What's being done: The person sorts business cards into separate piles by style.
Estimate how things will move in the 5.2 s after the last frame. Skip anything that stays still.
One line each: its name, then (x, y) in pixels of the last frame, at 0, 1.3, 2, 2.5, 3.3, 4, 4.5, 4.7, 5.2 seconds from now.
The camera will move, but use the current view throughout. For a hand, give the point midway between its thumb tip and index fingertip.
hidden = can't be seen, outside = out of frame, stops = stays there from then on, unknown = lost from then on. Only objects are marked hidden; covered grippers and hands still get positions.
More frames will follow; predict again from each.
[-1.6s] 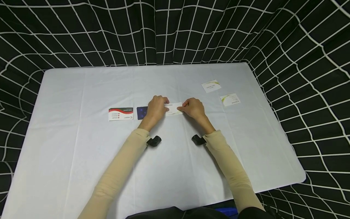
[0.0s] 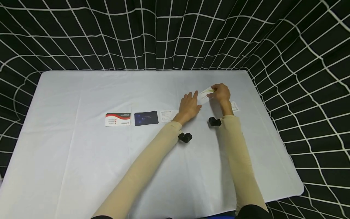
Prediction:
white business card with yellow-green curve: (206, 95) (190, 105) (172, 114) stops
white business card with yellow-green curve: (234, 107) (234, 107) (234, 107) (234, 107) (234, 107) (234, 107) (229, 108) (229, 107) (224, 110)
left hand: (203, 98) (190, 102) (172, 111) (170, 112) (171, 110) (201, 111) (219, 111) (221, 112) (218, 112)
right hand: (214, 91) (199, 103) (183, 112) (182, 112) (183, 114) (212, 107) (234, 107) (235, 107) unknown

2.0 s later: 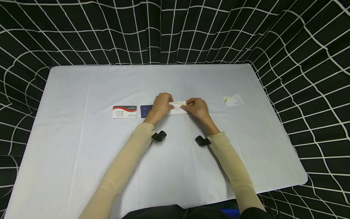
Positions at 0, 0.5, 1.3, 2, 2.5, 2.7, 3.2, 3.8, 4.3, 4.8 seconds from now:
white business card with yellow-green curve: (233, 100) (233, 100) (233, 100) (233, 100) (233, 100) (233, 100) (228, 102) (221, 105) (209, 103) (193, 102)
left hand: (177, 105) (175, 105) (176, 103) (205, 105) (223, 104) (225, 105) (222, 106) (219, 106) (206, 101) (193, 98)
right hand: (187, 106) (186, 106) (188, 107) (216, 101) (237, 100) (238, 100) unknown

